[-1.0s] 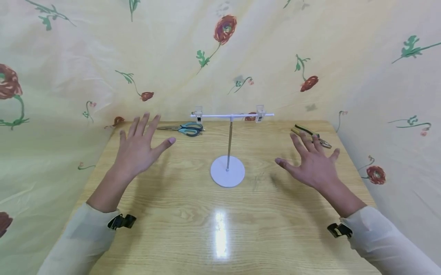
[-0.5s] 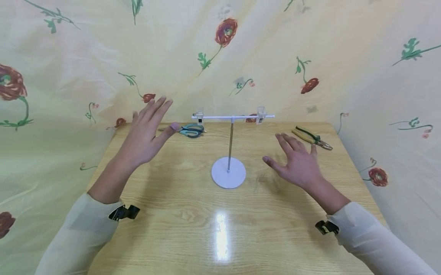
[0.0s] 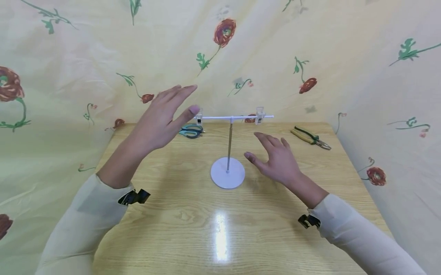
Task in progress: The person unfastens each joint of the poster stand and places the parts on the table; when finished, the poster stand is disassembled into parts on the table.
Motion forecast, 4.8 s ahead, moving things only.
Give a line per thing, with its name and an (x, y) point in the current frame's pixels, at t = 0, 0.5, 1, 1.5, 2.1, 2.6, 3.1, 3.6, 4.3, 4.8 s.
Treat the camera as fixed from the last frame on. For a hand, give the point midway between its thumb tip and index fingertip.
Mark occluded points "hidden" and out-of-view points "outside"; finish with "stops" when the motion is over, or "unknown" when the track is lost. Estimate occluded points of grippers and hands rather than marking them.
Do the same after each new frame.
white crossbar with clear clips: (232, 118) (232, 118) (232, 118) (233, 117) (233, 119) (232, 119) (232, 119) (232, 121) (233, 106) (228, 105)
left hand: (205, 98) (232, 100) (248, 109) (247, 120) (244, 120) (243, 120) (242, 122) (242, 123) (245, 110) (241, 108)
right hand: (258, 144) (241, 140) (233, 133) (235, 130) (231, 130) (231, 130) (232, 132) stops

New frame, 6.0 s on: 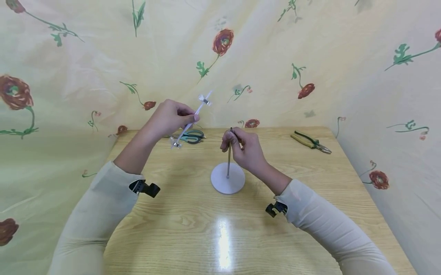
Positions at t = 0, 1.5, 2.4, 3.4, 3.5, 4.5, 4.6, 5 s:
white crossbar with clear clips: (192, 121) (159, 161) (155, 171) stops
left hand: (205, 119) (172, 158) (167, 168) (166, 170) (166, 171) (164, 165) (166, 162) (203, 159)

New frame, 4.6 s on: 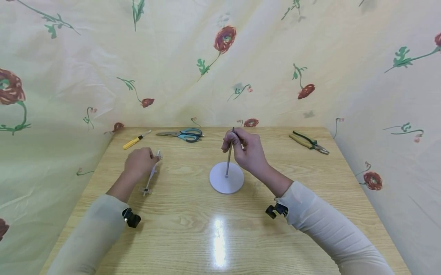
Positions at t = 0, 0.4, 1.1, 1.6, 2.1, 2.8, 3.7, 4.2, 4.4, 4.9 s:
thin metal rod: (229, 153) (230, 153) (230, 152) (230, 152) (229, 151) (229, 152) (235, 125) (233, 127) (229, 131) (233, 139)
left hand: (164, 161) (202, 158) (235, 178) stops
right hand: (233, 140) (233, 139) (234, 140) (233, 140) (229, 155) (230, 155) (233, 134) (231, 133) (229, 136) (232, 138)

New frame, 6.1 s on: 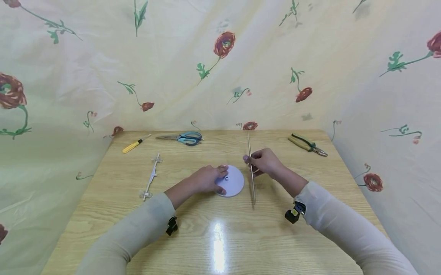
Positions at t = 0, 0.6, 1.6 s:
thin metal rod: (252, 170) (264, 176) (274, 179)
right hand: (252, 160) (266, 171) (277, 168)

